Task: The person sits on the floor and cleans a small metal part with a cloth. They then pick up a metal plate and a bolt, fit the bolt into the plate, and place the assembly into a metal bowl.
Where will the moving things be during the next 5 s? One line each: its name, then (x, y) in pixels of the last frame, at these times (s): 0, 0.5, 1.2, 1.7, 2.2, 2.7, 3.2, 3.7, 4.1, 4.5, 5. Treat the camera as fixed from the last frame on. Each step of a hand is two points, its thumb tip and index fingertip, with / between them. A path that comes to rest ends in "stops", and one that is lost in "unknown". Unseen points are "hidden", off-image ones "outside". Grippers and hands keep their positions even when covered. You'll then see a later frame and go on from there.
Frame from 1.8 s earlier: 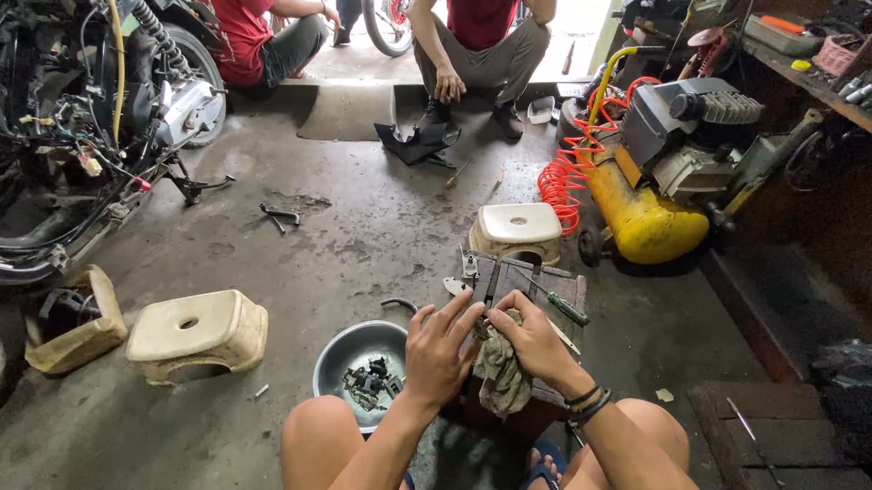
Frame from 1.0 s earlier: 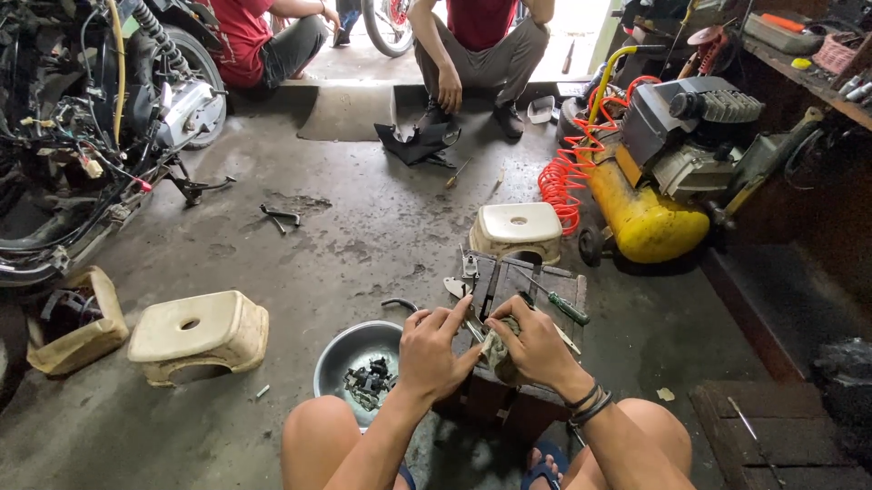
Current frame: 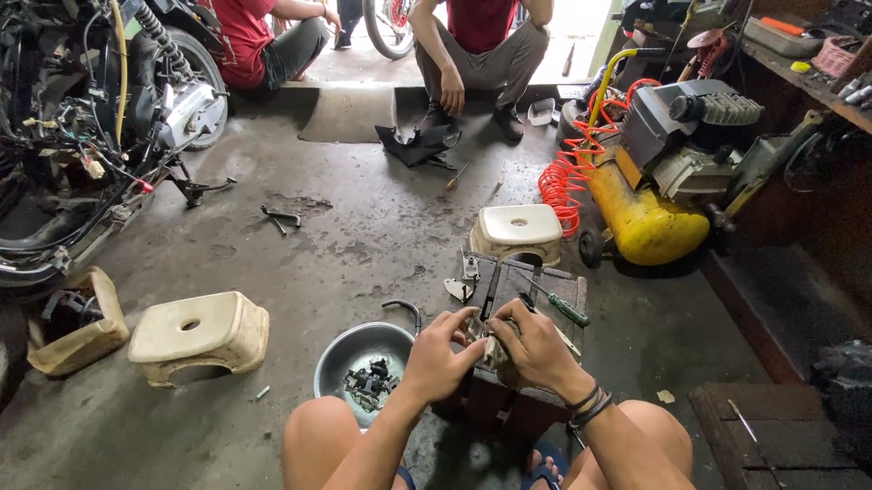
dirty grey cloth rag: (496, 353) (501, 354) (500, 353) (500, 355) (502, 356) (502, 356) (504, 359) (503, 351) (510, 367) (509, 362) (505, 369)
right hand: (494, 322)/(498, 323) (495, 321)/(500, 320) (494, 321)/(499, 321) (494, 321)/(499, 320) (495, 320)/(500, 318) (494, 320)/(499, 320) (495, 320)/(499, 318) (495, 315)/(501, 312) (503, 304)/(507, 316) (505, 310)/(508, 318) (506, 318)/(502, 322)

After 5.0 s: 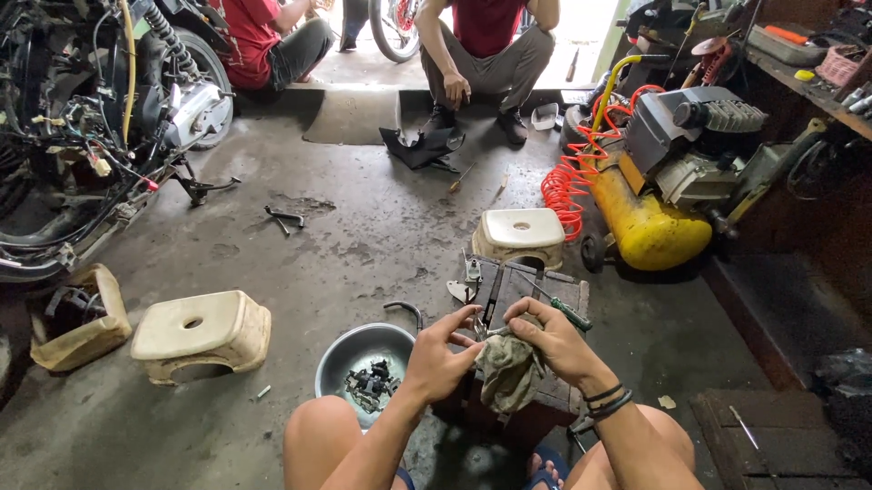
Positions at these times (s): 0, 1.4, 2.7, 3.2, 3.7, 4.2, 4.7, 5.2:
dirty grey cloth rag: (507, 372) (505, 340) (500, 365) (504, 354) (488, 319) (493, 341) (500, 360) (504, 365)
right hand: (509, 321)/(505, 324) (496, 327)/(493, 315) (500, 315)/(495, 318) (496, 319)/(497, 314) (502, 319)/(484, 309) (496, 323)/(479, 307) (494, 316)/(496, 326) (495, 326)/(495, 331)

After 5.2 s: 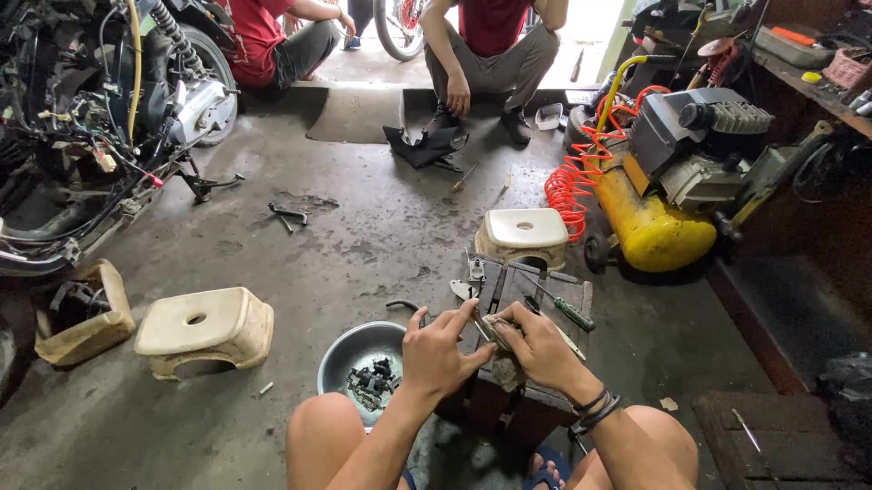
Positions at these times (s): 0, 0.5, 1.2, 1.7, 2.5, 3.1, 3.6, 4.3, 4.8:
dirty grey cloth rag: (507, 365) (515, 365) (508, 355) (509, 349) (543, 323) (505, 347) (510, 353) (507, 327) (485, 358)
small metal bracket with pins: (485, 329) (492, 331) (486, 329) (488, 327) (477, 315) (489, 326) (499, 315) (478, 319) (484, 336)
left hand: (494, 344)/(475, 298) (502, 342)/(492, 312) (502, 343)/(480, 302) (504, 344)/(478, 307) (482, 329)/(461, 301) (494, 339)/(487, 312) (492, 331)/(495, 320) (488, 330)/(467, 289) (478, 326)/(472, 304)
right hand: (499, 325)/(498, 330) (500, 317)/(508, 336) (502, 317)/(505, 328) (508, 316)/(509, 324) (558, 283)/(556, 304) (501, 319)/(520, 335) (511, 309)/(513, 327) (499, 321)/(512, 322) (470, 341)/(469, 337)

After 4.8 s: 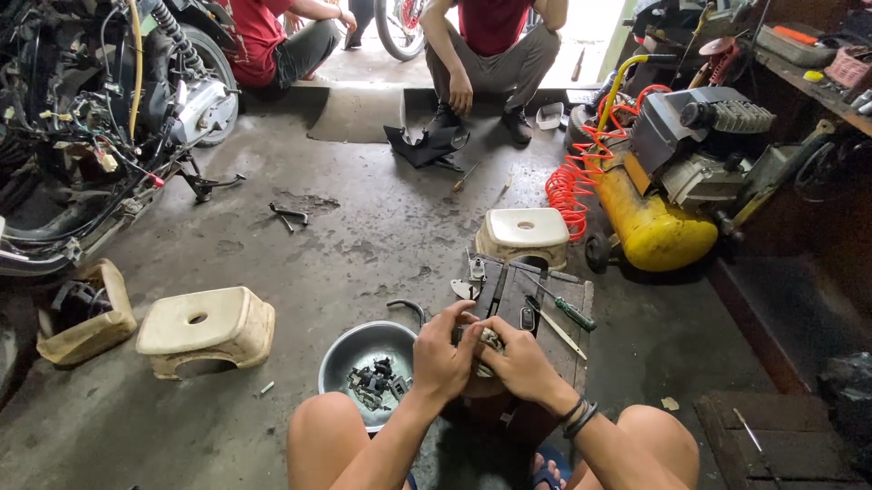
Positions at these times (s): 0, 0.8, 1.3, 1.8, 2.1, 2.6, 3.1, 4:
dirty grey cloth rag: (486, 357) (498, 347) (494, 367) stops
small metal bracket with pins: (485, 335) (488, 330) (486, 337) (485, 350) stops
left hand: (479, 325)/(473, 303) (488, 332)/(490, 316) (494, 350)/(494, 308) (485, 369)/(494, 299) (491, 368)/(490, 296) (475, 361)/(473, 281) (474, 365)/(475, 283) (482, 350)/(459, 274)
right hand: (471, 340)/(470, 336) (490, 339)/(488, 332) (491, 325)/(502, 347) (487, 336)/(491, 355) (486, 338)/(501, 358) (484, 333)/(505, 354) (481, 334)/(490, 353) (487, 335)/(496, 355)

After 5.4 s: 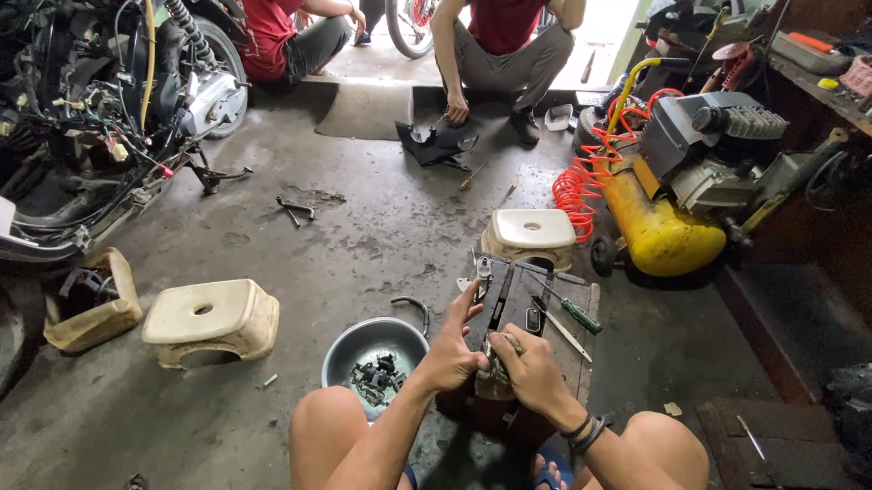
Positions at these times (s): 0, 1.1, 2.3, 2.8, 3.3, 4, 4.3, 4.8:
left hand: (487, 361)/(479, 280) (488, 364)/(506, 315) (491, 362)/(506, 316) (491, 359)/(505, 317) (489, 357)/(507, 312) (482, 363)/(497, 297) (483, 364)/(498, 299) (479, 346)/(493, 293)

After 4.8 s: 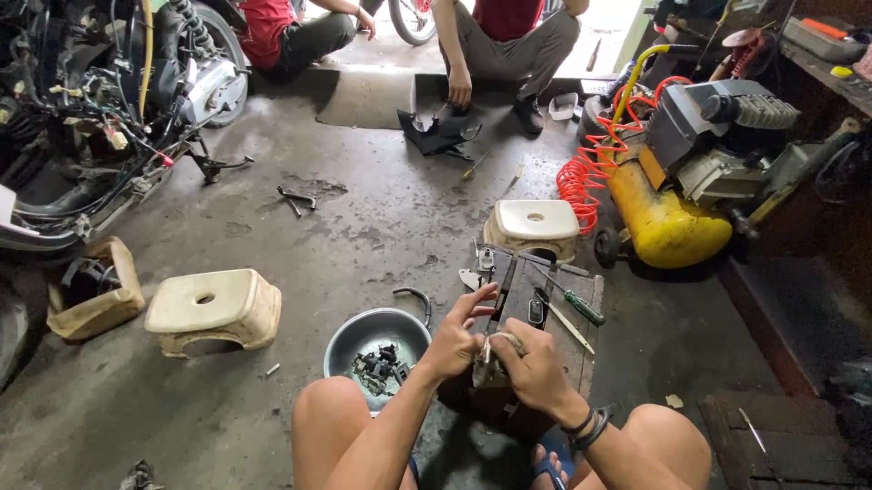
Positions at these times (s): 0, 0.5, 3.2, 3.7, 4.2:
dirty grey cloth rag: (492, 365) (528, 336) (554, 328) (521, 325) (500, 329)
small metal bracket with pins: (486, 350) (542, 325) (564, 308) (518, 316) (497, 321)
left hand: (483, 339)/(498, 285) (409, 335)/(494, 280) unknown
right hand: (492, 337)/(508, 356) (551, 296)/(549, 325) (576, 283)/(574, 311) (533, 300)/(538, 322) (505, 298)/(518, 327)

